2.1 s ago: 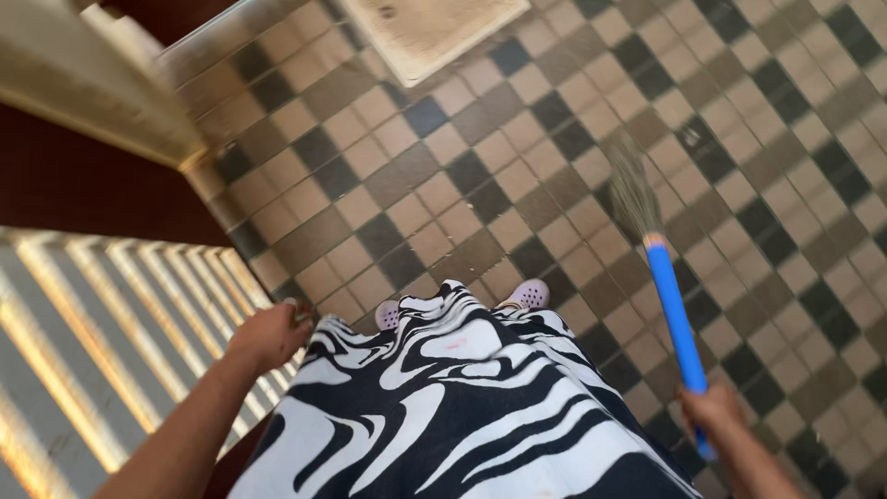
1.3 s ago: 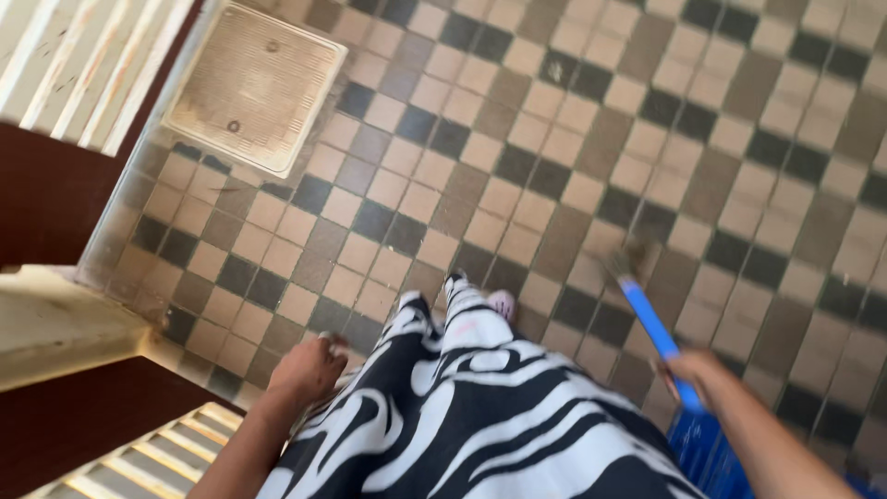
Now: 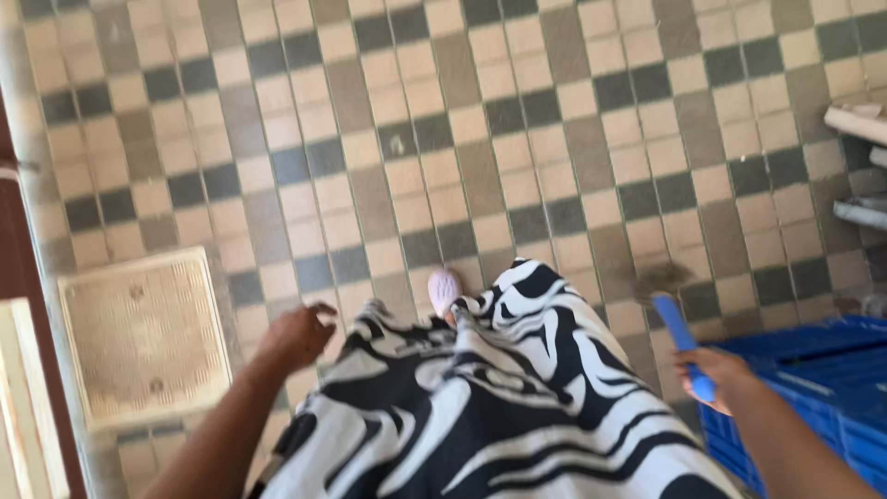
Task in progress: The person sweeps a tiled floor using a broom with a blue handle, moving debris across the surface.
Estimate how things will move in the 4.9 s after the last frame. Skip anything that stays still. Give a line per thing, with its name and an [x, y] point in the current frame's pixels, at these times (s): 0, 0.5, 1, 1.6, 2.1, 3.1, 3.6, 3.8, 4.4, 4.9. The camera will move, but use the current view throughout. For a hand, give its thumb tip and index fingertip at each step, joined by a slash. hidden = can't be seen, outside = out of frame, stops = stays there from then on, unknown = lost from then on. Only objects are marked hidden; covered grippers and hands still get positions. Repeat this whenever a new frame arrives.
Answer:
grass broom with blue handle: [672, 319] [514, 134] [732, 101] [772, 134] outside outside outside outside outside outside
left hand: [331, 326]/[331, 315] [376, 230]/[375, 223] [454, 87]/[449, 90] [441, 27]/[436, 38] outside outside outside outside outside outside
right hand: [671, 354]/[670, 354] [585, 198]/[579, 166] [726, 181]/[742, 170] [766, 159]/[768, 167] outside outside outside outside outside outside

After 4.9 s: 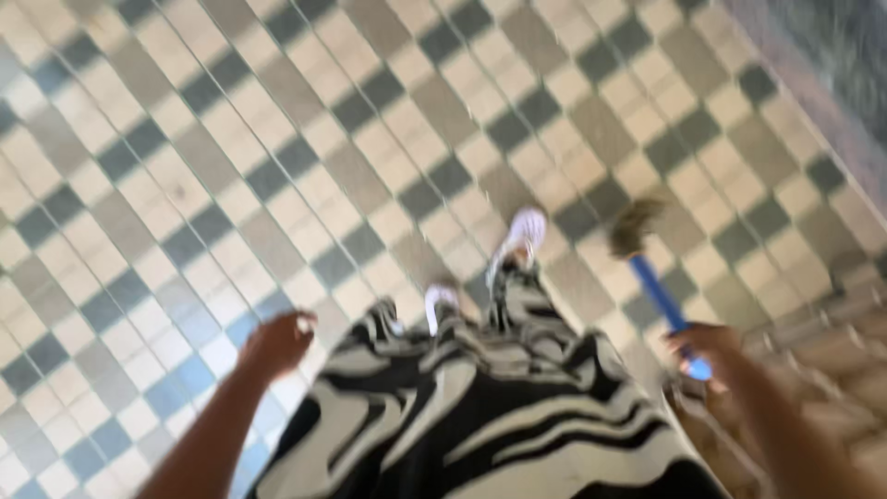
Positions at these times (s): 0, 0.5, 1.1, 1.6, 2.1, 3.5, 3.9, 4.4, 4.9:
grass broom with blue handle: [651, 284] [507, 132] [802, 112] [718, 32] outside outside outside outside outside
left hand: [309, 334]/[312, 324] [409, 214]/[406, 206] [428, 165]/[427, 163] [410, 16]/[409, 24] outside outside outside outside outside
right hand: [671, 342]/[665, 335] [601, 174]/[586, 148] [795, 164]/[803, 172] [735, 76]/[746, 80] outside outside outside outside outside

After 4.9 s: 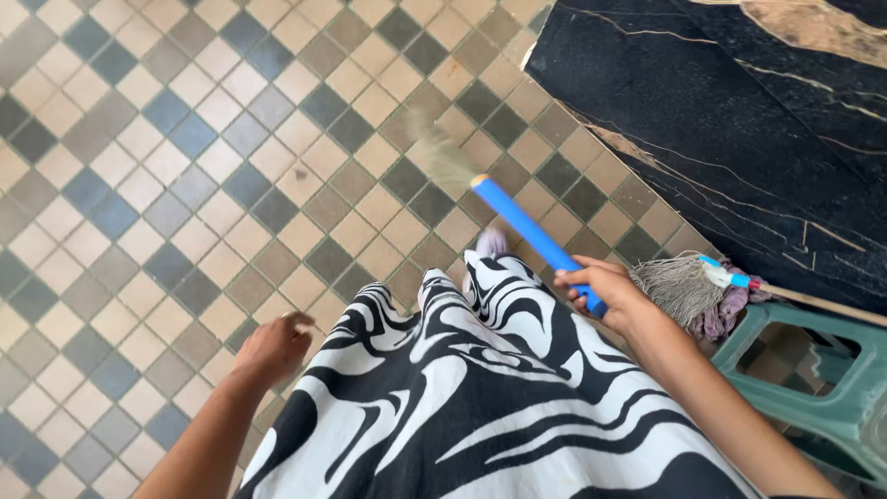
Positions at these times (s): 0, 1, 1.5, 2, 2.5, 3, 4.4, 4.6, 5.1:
grass broom with blue handle: [502, 205] [488, 85] outside outside outside outside outside outside outside
left hand: [303, 341]/[308, 325] [344, 184]/[342, 180] [331, 231]/[326, 232] [203, 102]/[205, 108] [125, 135]/[130, 141] [120, 131]/[129, 141] outside outside outside
right hand: [562, 281]/[559, 267] [532, 115]/[531, 117] [522, 38]/[522, 27] [500, 18]/[507, 15] outside outside outside outside outside

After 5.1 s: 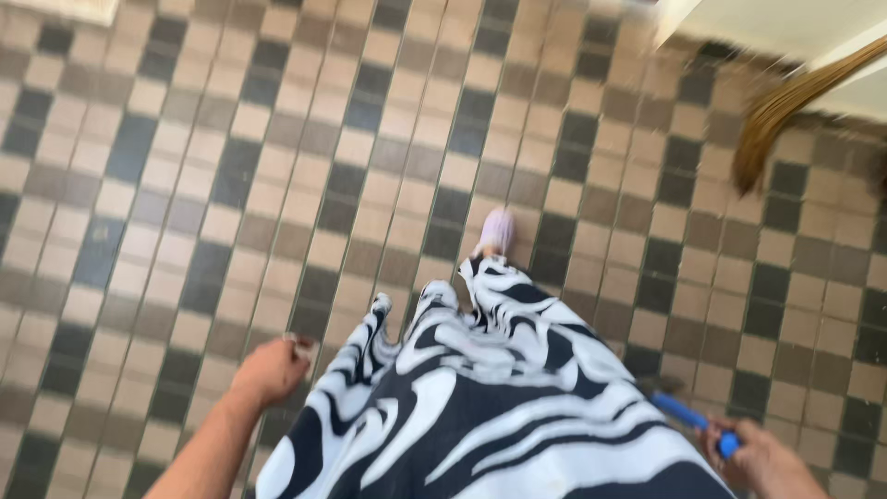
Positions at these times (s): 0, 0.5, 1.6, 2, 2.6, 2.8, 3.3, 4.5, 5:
grass broom with blue handle: [674, 408] [604, 194] [748, 134] [704, 95] outside outside outside [306, 12] [405, 196]
left hand: [303, 359]/[306, 344] [350, 233]/[353, 224] [411, 92]/[409, 94] [397, 4]/[392, 11] outside/[330, 2] [349, 24]/[341, 39] outside [476, 111]/[465, 129] [521, 216]/[513, 231]
right hand: [705, 417]/[698, 420] [621, 231]/[637, 235] [745, 151]/[753, 158] [720, 98]/[721, 112] outside outside outside outside [378, 108]/[366, 137]

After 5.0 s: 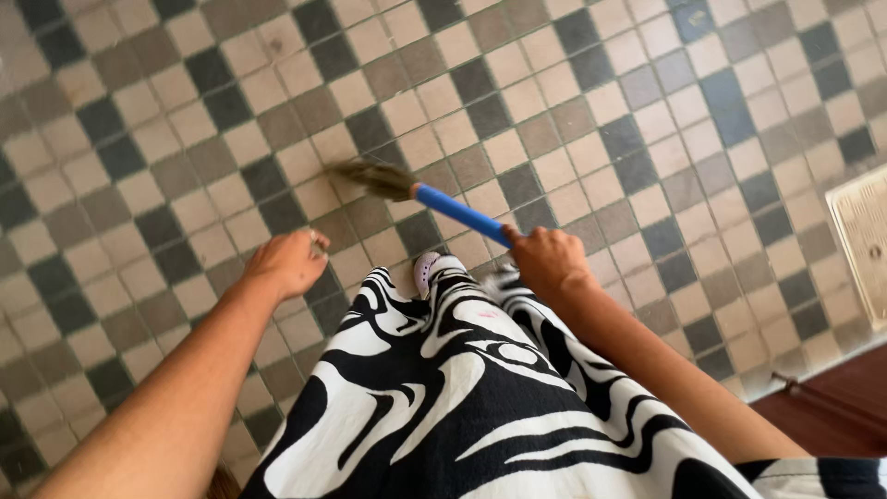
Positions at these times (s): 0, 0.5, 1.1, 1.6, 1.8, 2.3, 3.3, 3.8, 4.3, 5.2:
grass broom with blue handle: [438, 202] [625, 174] outside [581, 44] [652, 74] outside outside outside outside outside
left hand: [325, 260]/[325, 245] [346, 256]/[344, 246] [402, 98]/[395, 91] [377, 87]/[370, 84] [379, 36]/[375, 34] outside outside outside outside outside
right hand: [517, 254]/[510, 227] [681, 204]/[682, 222] [656, 88]/[675, 75] [641, 99]/[634, 86] [686, 119]/[683, 121] [673, 22]/[691, 35] outside outside outside outside

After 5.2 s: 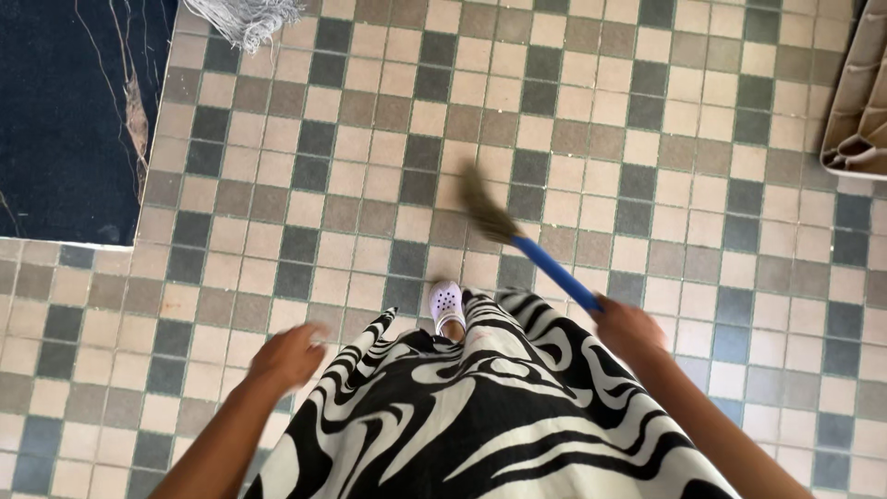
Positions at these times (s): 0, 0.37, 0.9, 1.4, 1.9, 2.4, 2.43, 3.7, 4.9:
grass broom with blue handle: [535, 254] [686, 309] [705, 201] outside [620, 37] [759, 92] [762, 88] outside outside
left hand: [323, 347]/[322, 333] [322, 316]/[324, 306] [392, 144]/[391, 143] [445, 90]/[442, 93] [432, 18]/[429, 26] outside outside outside outside
right hand: [595, 311]/[594, 296] [712, 333]/[702, 347] [699, 229]/[716, 245] outside [688, 85]/[689, 93] [769, 102]/[758, 113] [771, 96]/[761, 107] outside outside

